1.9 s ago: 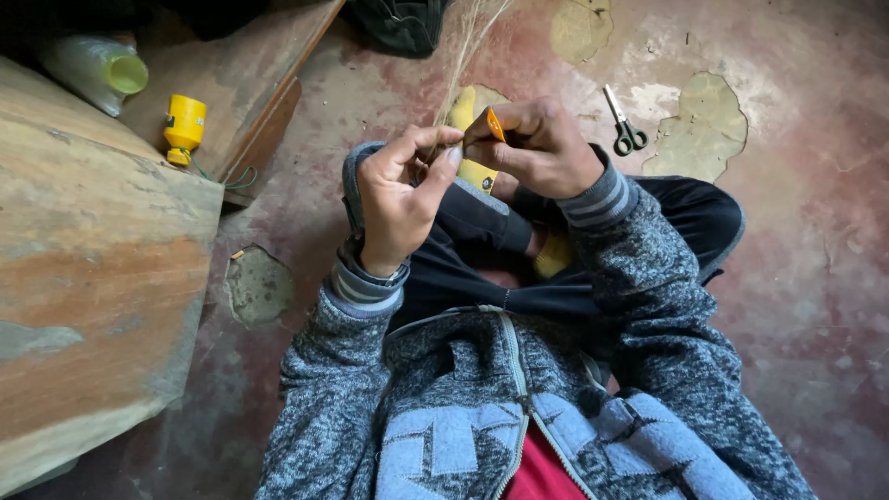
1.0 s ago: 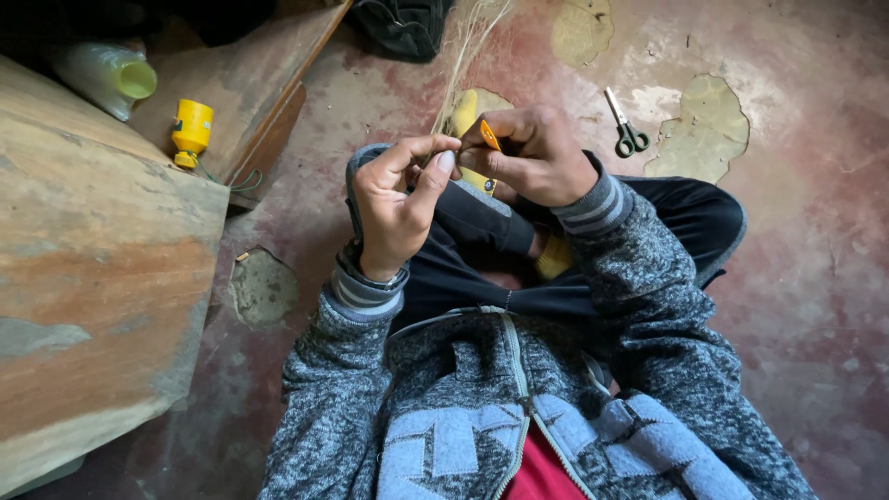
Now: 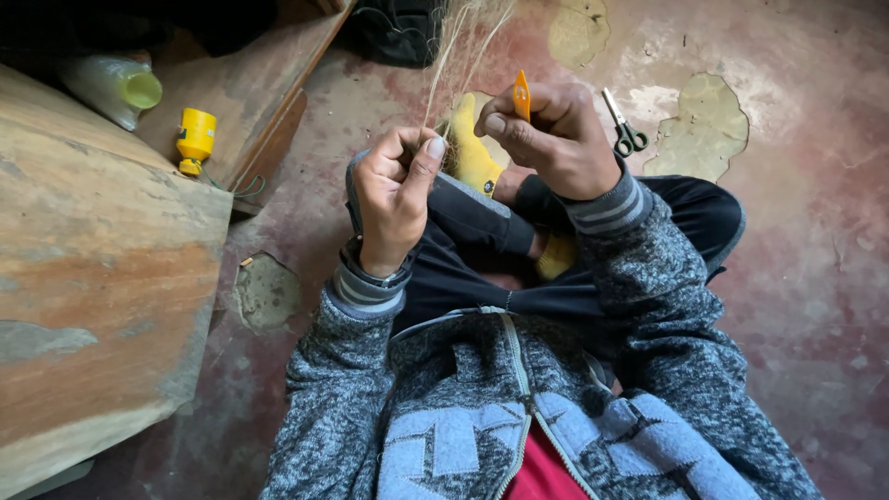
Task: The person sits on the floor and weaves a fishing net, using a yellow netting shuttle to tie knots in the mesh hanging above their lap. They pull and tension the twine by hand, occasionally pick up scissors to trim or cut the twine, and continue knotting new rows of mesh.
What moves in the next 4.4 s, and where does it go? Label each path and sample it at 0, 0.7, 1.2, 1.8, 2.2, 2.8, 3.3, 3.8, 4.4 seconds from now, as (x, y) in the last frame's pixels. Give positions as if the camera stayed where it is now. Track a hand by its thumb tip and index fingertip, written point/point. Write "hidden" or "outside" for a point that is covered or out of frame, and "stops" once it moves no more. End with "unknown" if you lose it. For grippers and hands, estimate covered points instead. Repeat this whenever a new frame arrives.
yellow-orange netting shuttle: (522, 100) (554, 91) (542, 106) (520, 105) (479, 115) (454, 127) (522, 174) (500, 160) (506, 117)
fine fishing net with pale edge cord: (460, 58) (459, 60) (449, 49) (453, 36) (446, 34) (471, 29) (465, 28) (467, 35) (463, 41)
left hand: (438, 142)/(440, 154) (434, 142)/(440, 151) (415, 143)/(423, 146) (441, 126)/(428, 146) (414, 123)/(414, 149) (428, 118)/(434, 135) (424, 122)/(432, 142) (416, 127)/(431, 150) (420, 139)/(431, 157)
right hand: (489, 122)/(482, 124) (514, 102)/(498, 112) (551, 107)/(531, 115) (528, 108)/(494, 104) (475, 113)/(456, 112) (447, 135)/(449, 104) (505, 159)/(515, 166) (483, 168)/(471, 150) (485, 117)/(472, 106)

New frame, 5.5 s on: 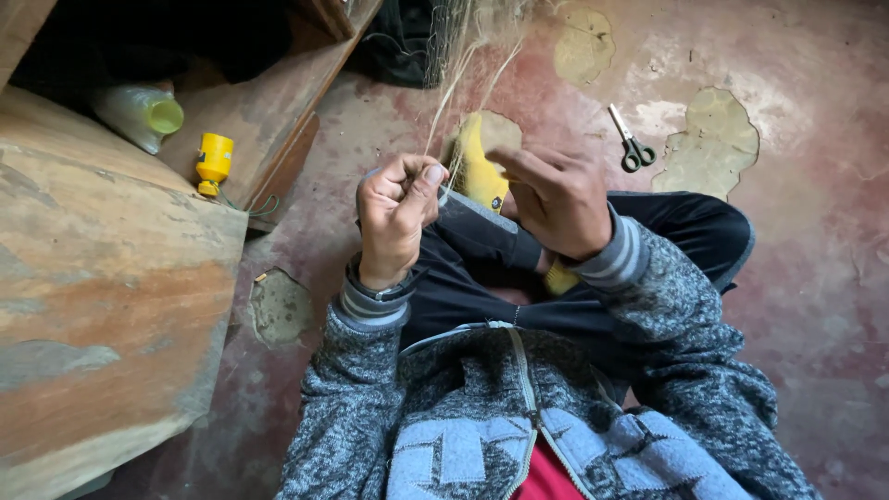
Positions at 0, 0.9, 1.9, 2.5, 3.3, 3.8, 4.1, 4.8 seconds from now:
yellow-orange netting shuttle: (511, 171) (535, 201) (540, 185) (551, 129) (447, 113) (467, 122) (487, 120) (414, 161)
fine fishing net with pale edge cord: (469, 74) (478, 76) (452, 75) (457, 51) (449, 43) (443, 39) (443, 38) (473, 31)
left hand: (436, 168)/(446, 171) (447, 166)/(457, 174) (397, 180)/(414, 185) (408, 162)/(418, 173) (399, 167)/(411, 171) (396, 173)/(407, 178) (396, 172)/(407, 178) (417, 185)/(430, 193)
right hand: (516, 163)/(486, 158) (507, 204)/(496, 205) (522, 190)/(511, 189) (545, 133)/(533, 120) (446, 109)/(439, 102) (467, 117)/(461, 109) (496, 117)/(482, 110) (415, 166)/(407, 155)

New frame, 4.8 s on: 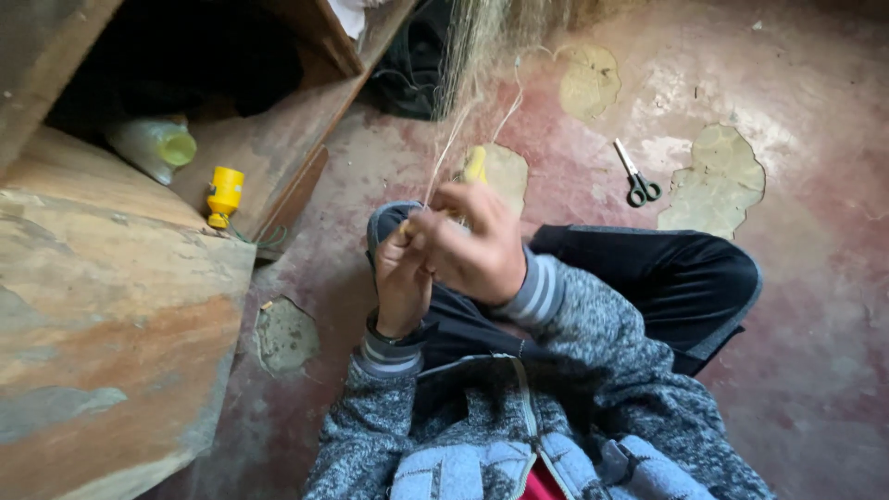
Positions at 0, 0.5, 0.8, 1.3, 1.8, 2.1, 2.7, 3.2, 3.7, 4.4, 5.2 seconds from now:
yellow-orange netting shuttle: (421, 226) (441, 252) (452, 267) (472, 292) (476, 239) (474, 239) (472, 247) (491, 252) (557, 266) (510, 282) hidden
fine fishing net with pale edge cord: (479, 90) (467, 103) (472, 114) (480, 121) (479, 121) (475, 122) (474, 124) (485, 128) (472, 131) (462, 133) (461, 138)
left hand: (423, 235)/(435, 243) (395, 239)/(422, 245) (417, 262)/(434, 254) (428, 252)/(435, 253) (426, 253)/(433, 257) (425, 254)/(431, 257) (425, 249)/(434, 253) (440, 256)/(449, 257) (428, 252)/(443, 258) (415, 253)/(429, 257) (413, 264)/(428, 268)
right hand: (421, 232)/(414, 221) (377, 423)/(370, 416) (374, 448)/(355, 436) (489, 299)/(480, 311) (470, 235)/(455, 226) (467, 234)/(452, 225) (464, 244)/(449, 234) (468, 261)/(455, 264) (575, 273)/(533, 250) (501, 281)/(487, 275) (466, 316)/(447, 311)

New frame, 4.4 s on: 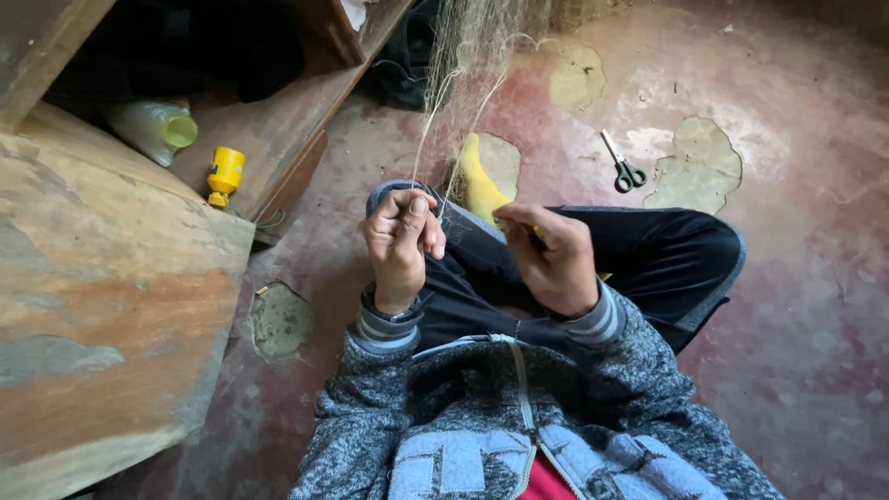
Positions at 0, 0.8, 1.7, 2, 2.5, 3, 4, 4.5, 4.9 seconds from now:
yellow-orange netting shuttle: (511, 222) hidden (511, 262) (517, 260) (516, 261) (527, 241) (483, 178) (460, 145) (457, 141)
fine fishing net with pale edge cord: (467, 83) (465, 88) (467, 84) (480, 77) (488, 75) (478, 71) (479, 70) (477, 55) (475, 53)
left hand: (421, 201)/(434, 206) (419, 212)/(432, 217) (420, 206)/(421, 210) (450, 182)/(443, 185) (460, 180)/(460, 184) (426, 180)/(439, 170) (428, 173)/(441, 179) (422, 161)/(439, 168) (428, 153)/(442, 160)
right hand: (503, 222)/(489, 215) (470, 259)/(451, 253) (489, 253)/(470, 240) (490, 247)/(473, 240) (498, 249)/(481, 242) (499, 233)/(485, 223) (505, 187)/(471, 169) (477, 143)/(459, 138) (470, 139)/(451, 133)

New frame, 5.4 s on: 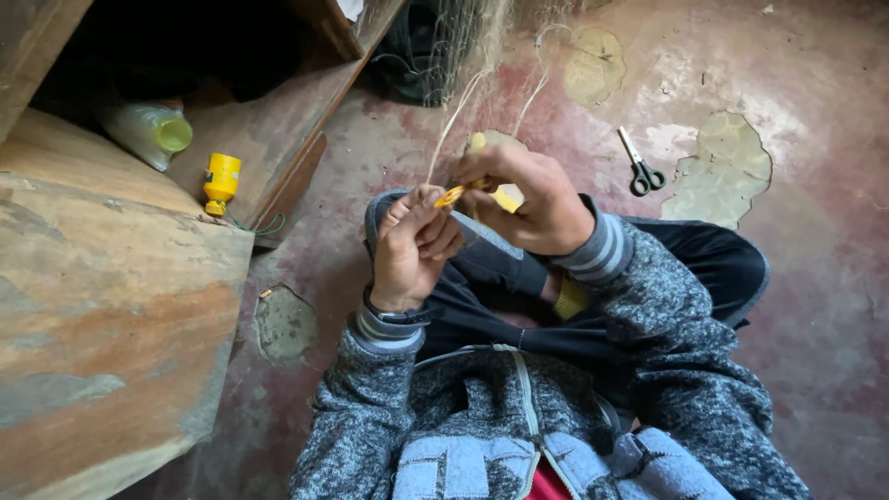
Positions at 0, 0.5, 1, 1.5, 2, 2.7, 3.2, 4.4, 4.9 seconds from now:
yellow-orange netting shuttle: (461, 192) (481, 240) (496, 200) (476, 186) (512, 218) (519, 244) (481, 295) (557, 224) (587, 221)
fine fishing net with pale edge cord: (486, 83) (479, 89) (476, 93) (474, 96) (479, 101) (477, 108) (494, 103) (533, 81) (570, 79)
left hand: (435, 199)/(448, 201) (438, 204)/(455, 208) (422, 207)/(437, 214) (421, 214)/(435, 220) (420, 216)/(434, 222) (417, 225)/(432, 228) (462, 217)/(466, 216) (443, 199)/(457, 180) (477, 207)/(495, 218)
right hand: (461, 191)/(450, 171) (503, 244)/(484, 244) (486, 215)/(483, 195) (470, 187)/(457, 182) (507, 215)/(494, 211) (516, 242)/(501, 238) (487, 291)/(463, 281) (542, 229)/(534, 230) (571, 222)/(567, 226)

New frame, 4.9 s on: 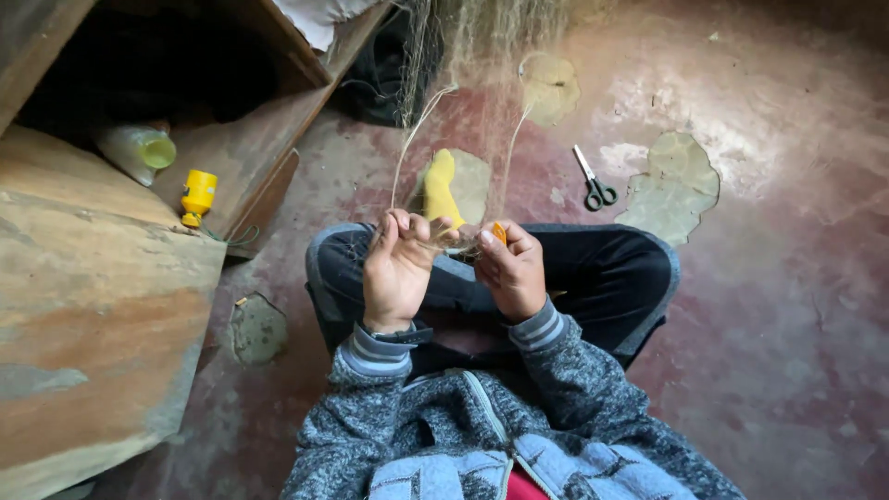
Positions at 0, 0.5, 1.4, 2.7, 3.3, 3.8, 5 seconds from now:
yellow-orange netting shuttle: (497, 233) (484, 238) (441, 235) (450, 280) (463, 244) stops
fine fishing net with pale edge cord: (468, 106) (438, 115) (391, 121) (411, 147) (417, 140) (417, 144) (405, 150)
left hand: (386, 218)/(403, 229) (373, 230)/(385, 234) (345, 213)/(349, 226) (367, 268)/(376, 266) (351, 248)/(370, 264) (354, 246)/(373, 263) (346, 243)/(351, 250)
right hand: (482, 234)/(480, 238) (468, 233)/(481, 200) (427, 230)/(426, 234) (432, 277)/(445, 247) (445, 244)/(444, 243) stops

